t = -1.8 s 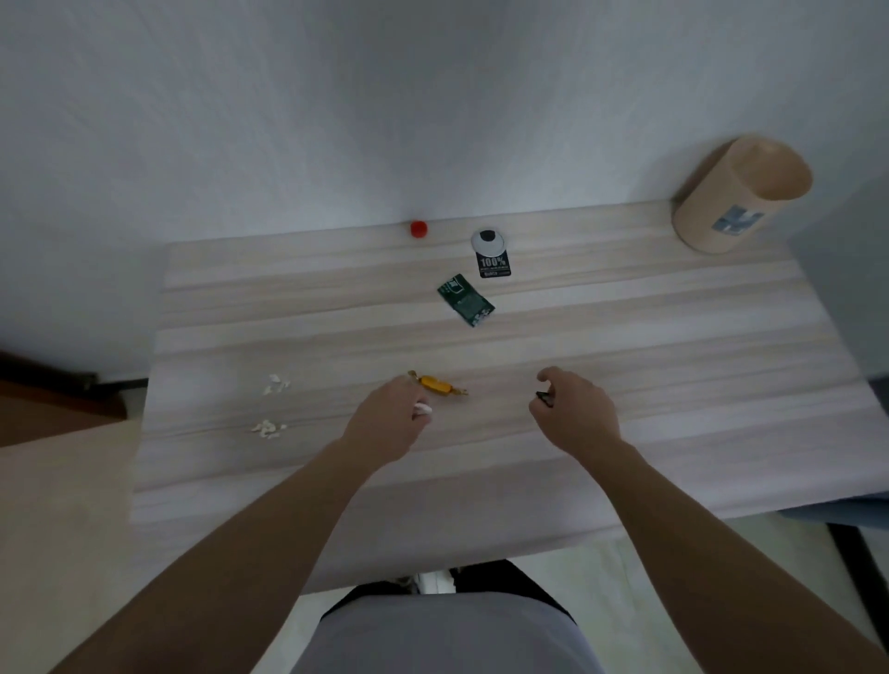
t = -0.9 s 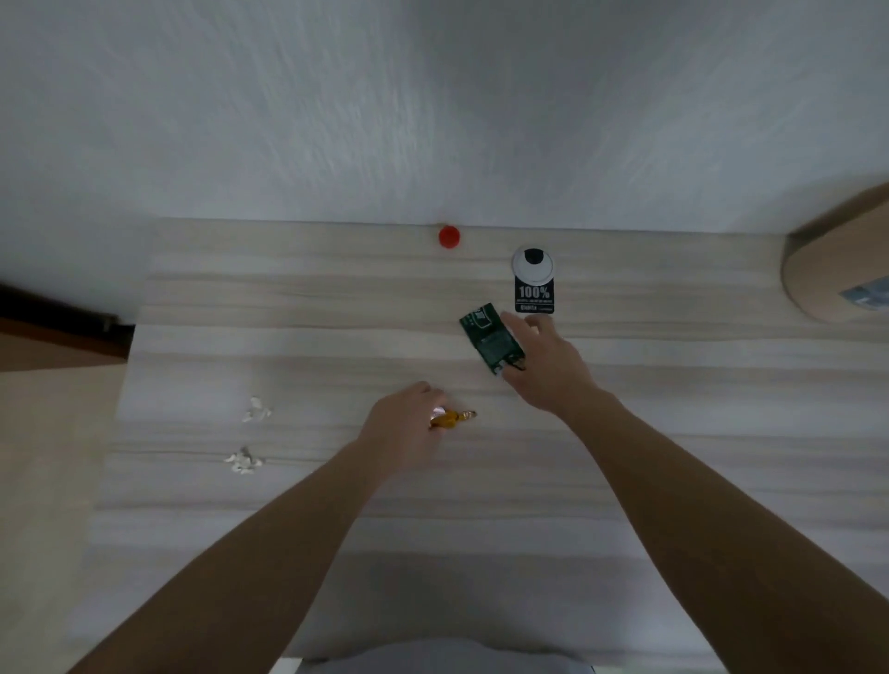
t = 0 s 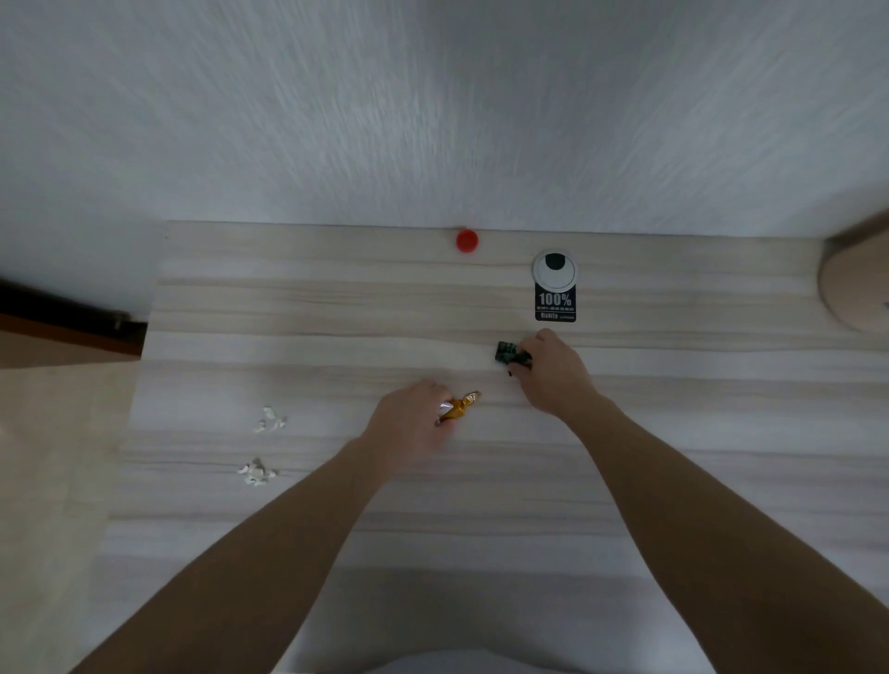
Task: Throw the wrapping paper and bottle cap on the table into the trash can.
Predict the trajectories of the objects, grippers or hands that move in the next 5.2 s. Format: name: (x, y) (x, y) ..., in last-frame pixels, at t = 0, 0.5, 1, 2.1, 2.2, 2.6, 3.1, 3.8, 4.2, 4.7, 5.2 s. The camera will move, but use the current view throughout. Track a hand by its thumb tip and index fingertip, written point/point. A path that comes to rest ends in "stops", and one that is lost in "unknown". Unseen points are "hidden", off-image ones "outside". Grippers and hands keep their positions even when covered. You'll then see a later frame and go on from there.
yellow candy wrapper: (457, 409) (440, 381) (415, 334) (412, 309) (418, 309) (455, 332) (540, 423) outside outside outside outside
green wrapper packet: (511, 354) (509, 330) (487, 282) (484, 271) (493, 272) (550, 301) (683, 445) outside outside outside outside
red bottle cap: (467, 240) (467, 240) (467, 240) (476, 262) (486, 263) (546, 291) hidden hidden hidden hidden hidden
white crumpled wrapper: (446, 406) (427, 382) (402, 339) (401, 313) (406, 314) (438, 338) (516, 422) outside outside outside outside
left hand: (456, 412)/(450, 403) (437, 389)/(433, 379) (411, 342)/(406, 337) (414, 316)/(405, 311) (418, 320)/(410, 312) (454, 346)/(446, 339) (533, 440)/(524, 430) outside outside outside outside
right hand: (512, 361)/(521, 356) (510, 337)/(516, 341) (473, 283)/(479, 258) (461, 268)/(481, 257) (472, 269)/(493, 260) (529, 306)/(557, 295) (661, 463)/(706, 460) outside outside outside outside

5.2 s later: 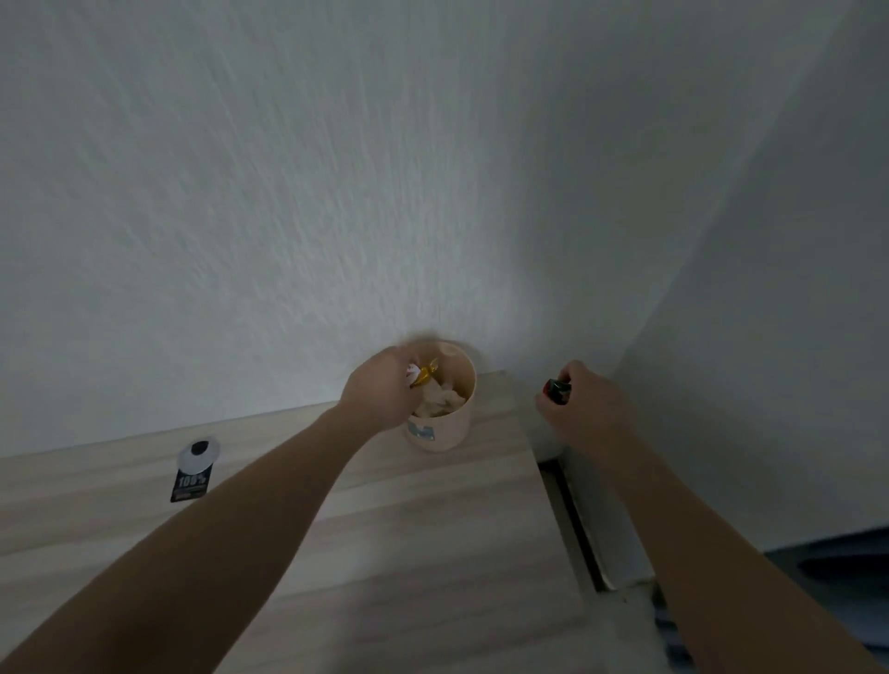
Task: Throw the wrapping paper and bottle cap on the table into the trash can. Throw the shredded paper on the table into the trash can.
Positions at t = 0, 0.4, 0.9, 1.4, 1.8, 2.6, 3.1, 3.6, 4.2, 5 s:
green wrapper packet: (557, 391) (554, 389) (538, 383) (458, 365) (435, 355) (426, 379) (426, 379) (426, 379) (426, 379) hidden
red bottle cap: hidden hidden (527, 384) (441, 368) (413, 362) hidden hidden hidden hidden hidden
left hand: (418, 387)/(416, 381) (447, 373)/(434, 331) (409, 368)/(391, 330) (295, 395)/(283, 359) (269, 396)/(261, 364) (284, 393)/(277, 358) (240, 457)/(240, 410) (110, 584)/(138, 520) outside outside
right hand: (539, 393)/(562, 390) (538, 387)/(559, 383) (522, 387)/(542, 384) (436, 371)/(455, 365) (411, 368)/(429, 351) (436, 362)/(456, 321) (424, 447)/(449, 395) outside/(343, 599) outside outside

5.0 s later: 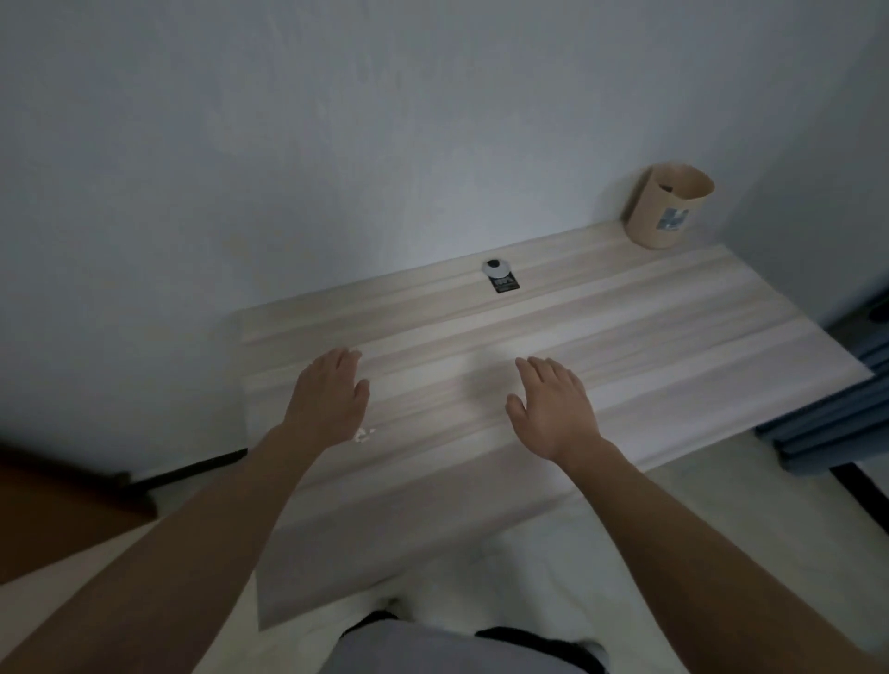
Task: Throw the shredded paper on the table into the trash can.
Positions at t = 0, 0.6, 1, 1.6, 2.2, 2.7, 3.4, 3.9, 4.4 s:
pile of white shredded paper: (359, 398) (359, 398) (359, 398) (355, 404) (344, 397) (340, 392) (354, 403) (346, 384) (441, 391)
pile of white shredded paper: (363, 435) (363, 435) (363, 435) (354, 434) (372, 437) (397, 438) (412, 452) (425, 434) (538, 431)
left hand: (361, 381)/(353, 360) (324, 420)/(329, 389) (351, 412)/(370, 390) (351, 407)/(348, 407) (339, 400)/(335, 400) (331, 392)/(330, 392) (344, 406)/(344, 408) (337, 387)/(335, 389) (428, 391)/(429, 397)
right hand: (513, 393)/(521, 359) (387, 429)/(396, 401) (363, 439)/(385, 413) (347, 437)/(351, 436) (368, 436)/(365, 440) (390, 433)/(388, 436) (407, 445)/(403, 448) (416, 425)/(414, 429) (533, 431)/(530, 434)

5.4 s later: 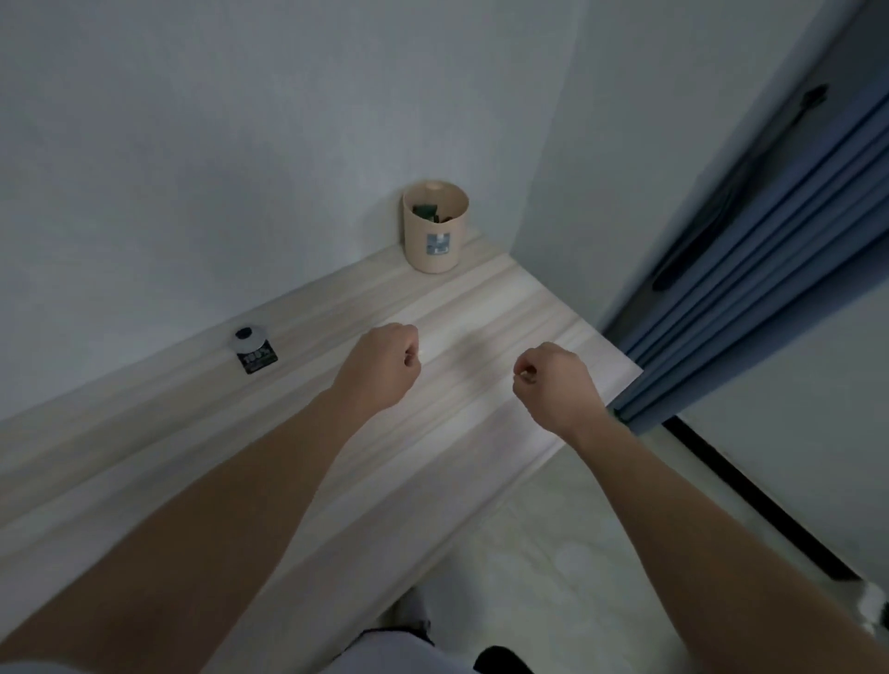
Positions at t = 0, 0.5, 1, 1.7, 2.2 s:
pile of white shredded paper: (357, 326) (451, 234) (462, 187) hidden hidden
pile of white shredded paper: (528, 374) (546, 253) (560, 210) (511, 194) (453, 178)
left hand: (401, 357)/(403, 363) (444, 237)/(446, 242) (451, 191)/(460, 190) (443, 197)/(435, 173) (379, 204)/(360, 186)
right hand: (526, 375)/(520, 380) (542, 256)/(541, 261) (557, 215)/(558, 216) (511, 195)/(509, 200) (453, 180)/(453, 184)

